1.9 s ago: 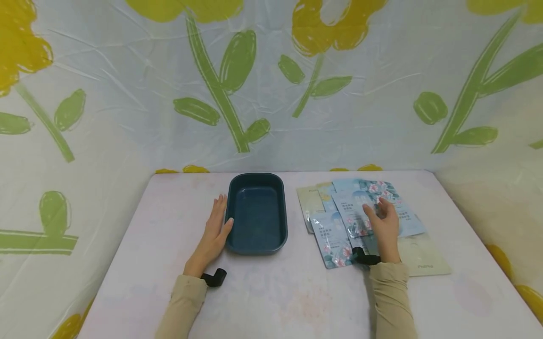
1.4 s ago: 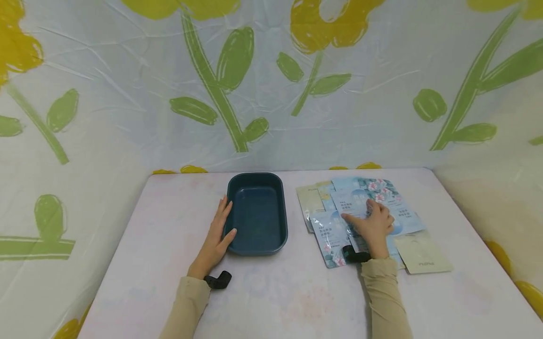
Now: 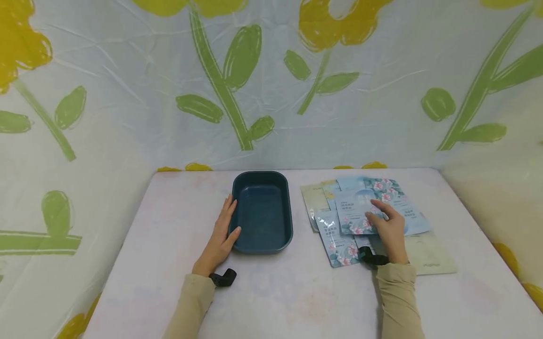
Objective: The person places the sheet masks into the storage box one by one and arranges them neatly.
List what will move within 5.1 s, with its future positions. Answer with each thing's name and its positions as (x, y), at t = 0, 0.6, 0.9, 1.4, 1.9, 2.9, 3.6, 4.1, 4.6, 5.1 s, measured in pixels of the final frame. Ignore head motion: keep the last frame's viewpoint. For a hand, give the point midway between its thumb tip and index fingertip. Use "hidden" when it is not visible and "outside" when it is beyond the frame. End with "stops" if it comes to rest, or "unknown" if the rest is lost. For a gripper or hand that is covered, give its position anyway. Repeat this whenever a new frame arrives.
blue floral sheet mask packet: (360, 212) (358, 205) (353, 201) (340, 194) (327, 186) (278, 201) (272, 211) (259, 216) stops
right hand: (379, 206) (381, 206) (376, 200) (364, 193) (353, 185) (301, 198) (290, 209) (286, 214) (284, 209) (288, 204)

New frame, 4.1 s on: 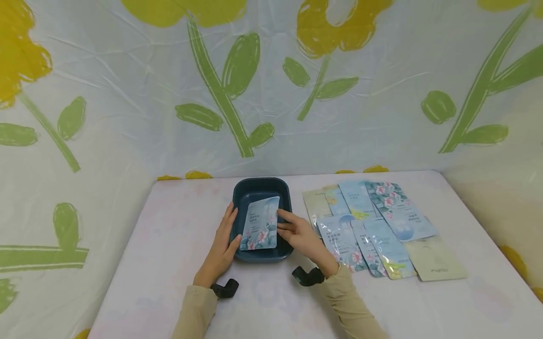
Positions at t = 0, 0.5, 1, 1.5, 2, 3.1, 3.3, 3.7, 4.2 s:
right hand: (288, 221) (285, 215) (290, 210) (289, 206) (311, 201) (417, 205) (420, 208) (418, 213) (413, 216)

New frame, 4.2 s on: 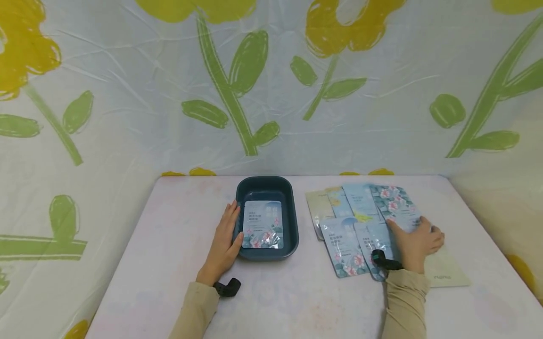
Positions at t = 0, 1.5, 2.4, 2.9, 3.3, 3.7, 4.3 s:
blue floral sheet mask packet: (403, 213) (378, 208) (338, 201) (321, 196) (298, 200) (279, 205) (264, 217)
right hand: (418, 221) (390, 213) (360, 207) (344, 206) (321, 207) (299, 210) (283, 221)

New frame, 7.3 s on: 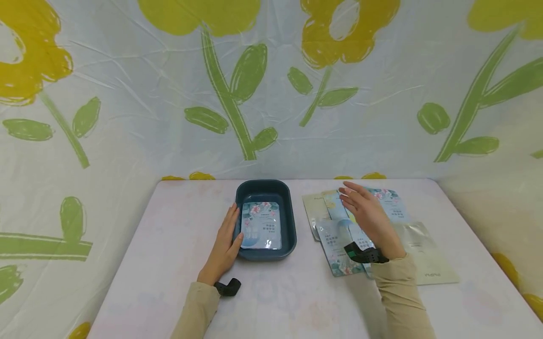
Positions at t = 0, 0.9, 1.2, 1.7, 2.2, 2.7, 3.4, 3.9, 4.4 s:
pale green foil sheet mask packet: (424, 252) (424, 252) (424, 252) (424, 252) (420, 249) (419, 249) (420, 249) (421, 244) (422, 235)
right hand: (355, 186) (431, 211) (435, 222) (423, 230) (429, 234) (436, 238) (449, 244) (448, 242) (451, 235)

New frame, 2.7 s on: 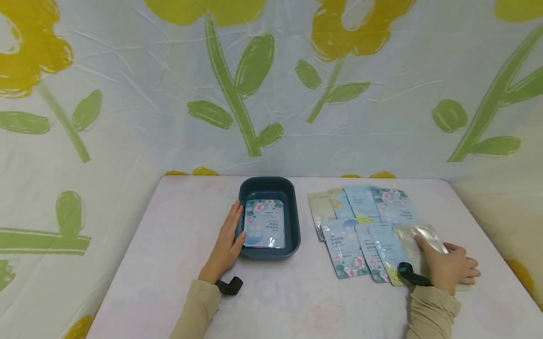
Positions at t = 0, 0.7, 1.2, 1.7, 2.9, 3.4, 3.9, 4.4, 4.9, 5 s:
pale green foil sheet mask packet: (429, 255) (431, 255) (433, 251) (434, 242) (382, 217) (351, 209) (323, 208) (303, 214) (291, 213) (286, 212)
right hand: (446, 242) (460, 249) (460, 247) (463, 240) (407, 217) (376, 214) (349, 217) (327, 222) (314, 216) (309, 214)

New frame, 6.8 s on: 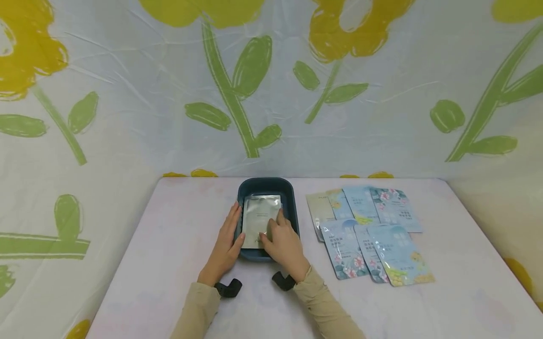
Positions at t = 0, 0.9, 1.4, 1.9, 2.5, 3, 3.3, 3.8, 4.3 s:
blue and yellow sheet mask packet: (400, 254) (400, 254) (400, 254) (400, 254) (400, 254) (399, 254) (396, 255) (392, 254) (389, 254)
right hand: (274, 229) (287, 216) (336, 203) (388, 206) (410, 231) (410, 234) (413, 235) (414, 231) (411, 229)

